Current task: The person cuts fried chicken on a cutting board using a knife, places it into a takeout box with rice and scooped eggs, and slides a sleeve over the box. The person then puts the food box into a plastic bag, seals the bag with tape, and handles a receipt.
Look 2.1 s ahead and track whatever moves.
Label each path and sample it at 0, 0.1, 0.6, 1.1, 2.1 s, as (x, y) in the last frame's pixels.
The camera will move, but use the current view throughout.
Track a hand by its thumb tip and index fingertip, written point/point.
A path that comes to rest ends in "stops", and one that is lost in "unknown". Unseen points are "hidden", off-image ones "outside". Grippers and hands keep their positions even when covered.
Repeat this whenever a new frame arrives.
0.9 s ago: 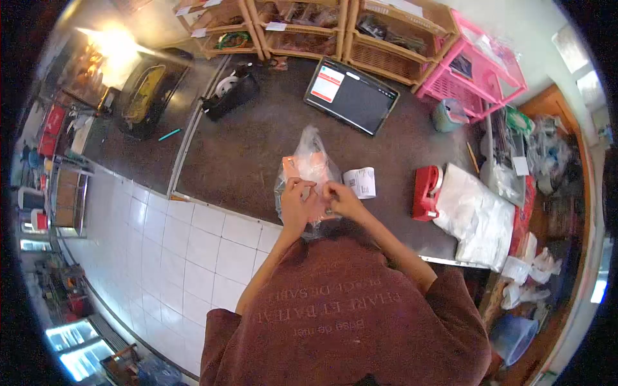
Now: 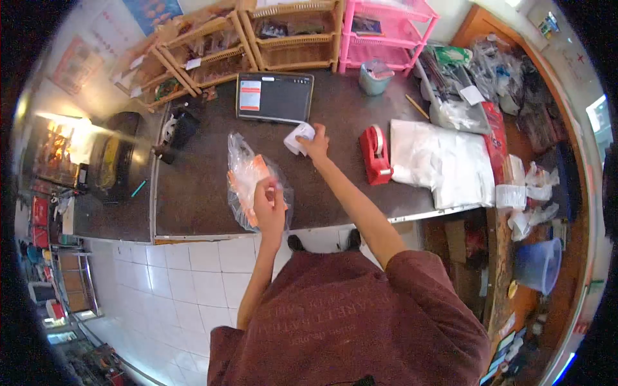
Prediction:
white paper receipt: (298, 138) (284, 144) (264, 144) (314, 181) (387, 200)
left hand: (279, 188)/(276, 182) (284, 194)/(280, 189) (303, 237)/(299, 232) (347, 220)/(330, 190) (382, 193)/(384, 190)
right hand: (299, 138)/(319, 123) (294, 138)/(310, 125) (277, 159)/(276, 133) (333, 199)/(332, 184) (401, 173)/(401, 180)

